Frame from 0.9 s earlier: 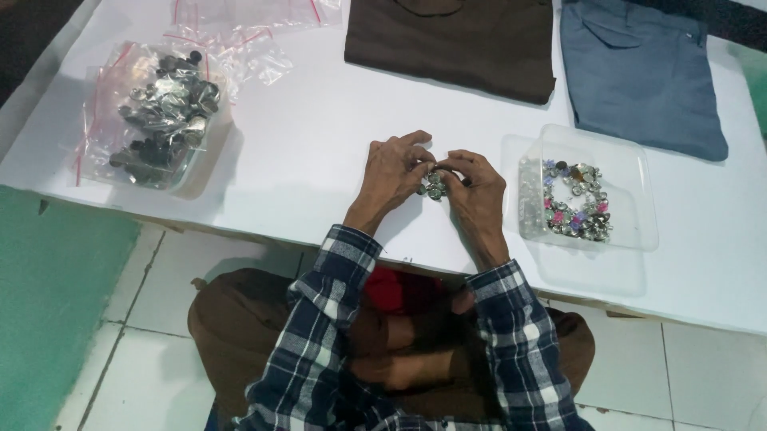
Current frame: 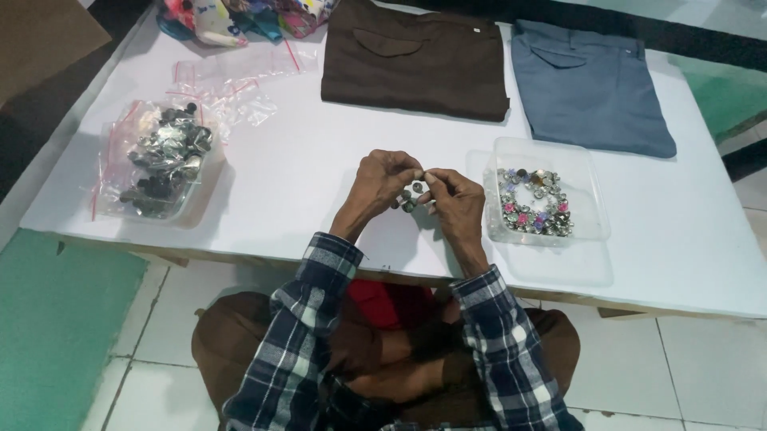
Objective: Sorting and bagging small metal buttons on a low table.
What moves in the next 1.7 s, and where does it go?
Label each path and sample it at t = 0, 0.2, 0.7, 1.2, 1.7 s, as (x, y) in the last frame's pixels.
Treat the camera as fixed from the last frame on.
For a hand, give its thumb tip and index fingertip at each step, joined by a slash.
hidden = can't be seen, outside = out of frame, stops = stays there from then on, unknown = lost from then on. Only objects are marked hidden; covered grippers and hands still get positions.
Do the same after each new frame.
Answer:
small dark metal button: (423, 175) (454, 169) (556, 180) hidden hidden
left hand: (420, 176)/(425, 171) (450, 165)/(454, 164) (545, 177)/(552, 179) (523, 182)/(527, 180) (531, 173)/(536, 180)
right hand: (428, 178)/(423, 176) (463, 170)/(454, 167) (565, 179)/(555, 178) (549, 196)/(540, 191) (582, 193)/(561, 188)

